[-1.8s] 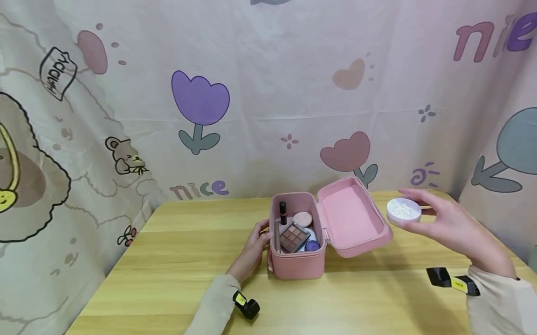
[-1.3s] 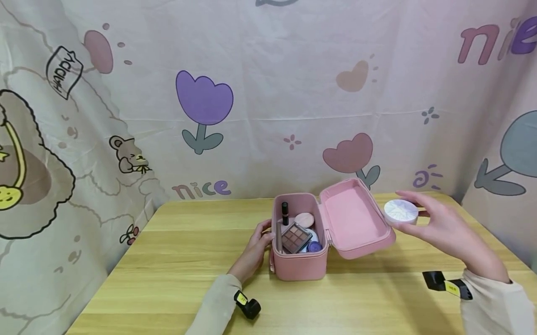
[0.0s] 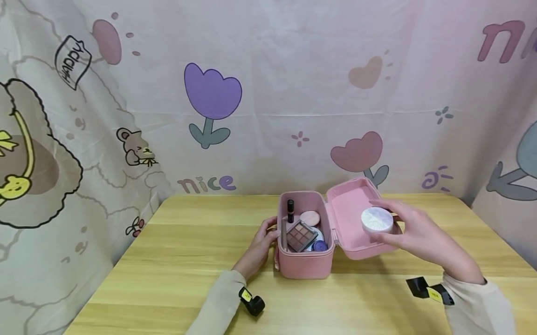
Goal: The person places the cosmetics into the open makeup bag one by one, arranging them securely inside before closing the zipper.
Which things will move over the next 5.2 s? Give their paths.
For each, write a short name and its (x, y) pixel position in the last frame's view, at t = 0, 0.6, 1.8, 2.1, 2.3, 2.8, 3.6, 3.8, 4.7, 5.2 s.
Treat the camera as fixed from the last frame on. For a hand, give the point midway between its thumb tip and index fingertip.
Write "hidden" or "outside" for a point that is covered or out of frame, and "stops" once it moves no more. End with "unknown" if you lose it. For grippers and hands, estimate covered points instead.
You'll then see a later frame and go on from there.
round white cosmetic jar: (378, 221) (365, 214) (334, 195) (323, 189) (319, 189) (311, 194) (302, 199) (302, 200) (309, 218) (309, 218)
right hand: (368, 222) (356, 216) (326, 197) (316, 190) (313, 189) (306, 195) (298, 200) (298, 201) (300, 195) (315, 170)

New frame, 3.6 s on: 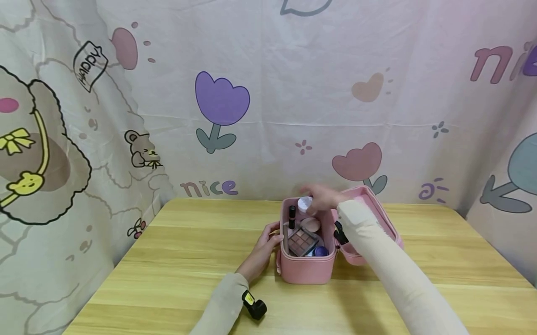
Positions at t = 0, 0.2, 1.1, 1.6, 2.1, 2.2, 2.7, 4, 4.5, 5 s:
round white cosmetic jar: (305, 204) (305, 205) (311, 223) (311, 223) (311, 223) (311, 223) (311, 223) (311, 223) (311, 223) hidden
left hand: (277, 231) (277, 231) (277, 231) (277, 230) (277, 230) (277, 231) (277, 229) (281, 240) stops
right hand: (300, 205) (301, 206) (303, 201) (319, 176) (379, 197) (388, 199) (390, 227) (366, 212) (338, 211) (307, 223)

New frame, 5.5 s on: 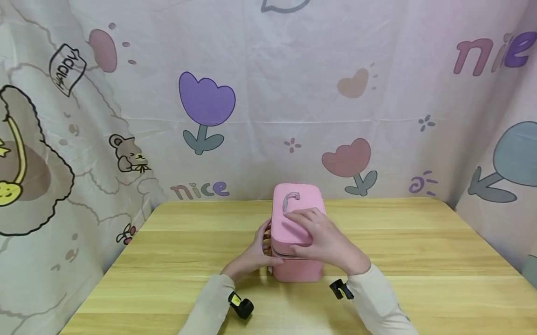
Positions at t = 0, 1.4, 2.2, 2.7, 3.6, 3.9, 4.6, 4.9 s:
pink makeup bag with silver handle: (297, 234) (296, 225) (296, 225) (297, 223) (294, 222) (293, 222) (293, 224) (292, 226)
left hand: (273, 239) (260, 220) (265, 219) (271, 218) (276, 221) (279, 223) (270, 227) (271, 240)
right hand: (284, 234) (302, 225) (304, 250) (300, 254) (292, 258) (295, 258) (312, 260) (321, 256)

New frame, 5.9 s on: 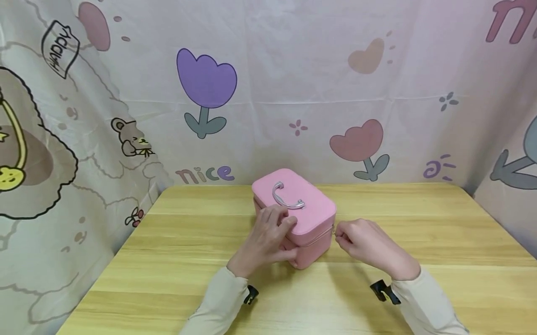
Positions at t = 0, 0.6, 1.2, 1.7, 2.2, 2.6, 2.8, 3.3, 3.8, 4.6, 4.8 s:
left hand: (291, 238) (295, 236) (305, 235) (307, 234) (301, 228) (252, 209) (250, 213) (249, 216) (250, 205) (255, 207) (255, 208)
right hand: (339, 243) (332, 249) (326, 253) (318, 253) (321, 249) (327, 244) (331, 241) (338, 239) (339, 230) (332, 237) (333, 239)

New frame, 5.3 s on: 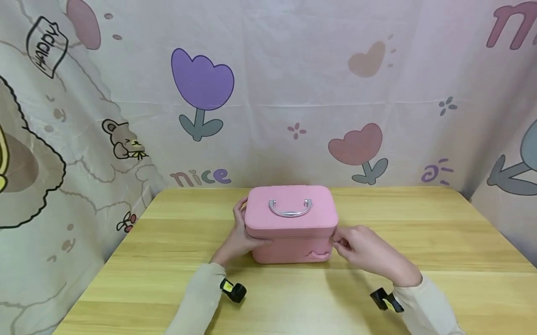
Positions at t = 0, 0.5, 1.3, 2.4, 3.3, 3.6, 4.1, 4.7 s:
pink makeup bag with silver handle: (291, 224) (294, 226) (300, 228) (310, 227) (313, 225) (308, 224) (308, 226) (299, 230)
left hand: (253, 220) (255, 224) (263, 226) (276, 232) (287, 234) (288, 237) (276, 237) (280, 236)
right hand: (335, 249) (335, 248) (320, 255) (312, 259) (313, 266) (308, 271) (317, 270) (329, 267)

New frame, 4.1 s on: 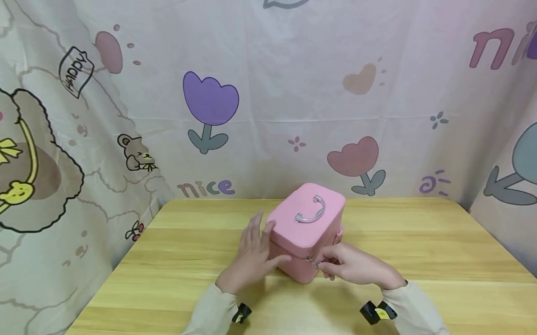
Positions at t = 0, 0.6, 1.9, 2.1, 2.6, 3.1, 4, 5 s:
pink makeup bag with silver handle: (306, 231) (298, 234) (299, 234) (300, 234) (296, 236) (295, 239) (290, 235) (289, 234)
left hand: (276, 242) (280, 240) (275, 230) (274, 233) (275, 238) (278, 246) (293, 243) (267, 241)
right hand: (315, 273) (326, 270) (324, 272) (329, 269) (333, 264) (331, 272) (312, 273) (320, 223)

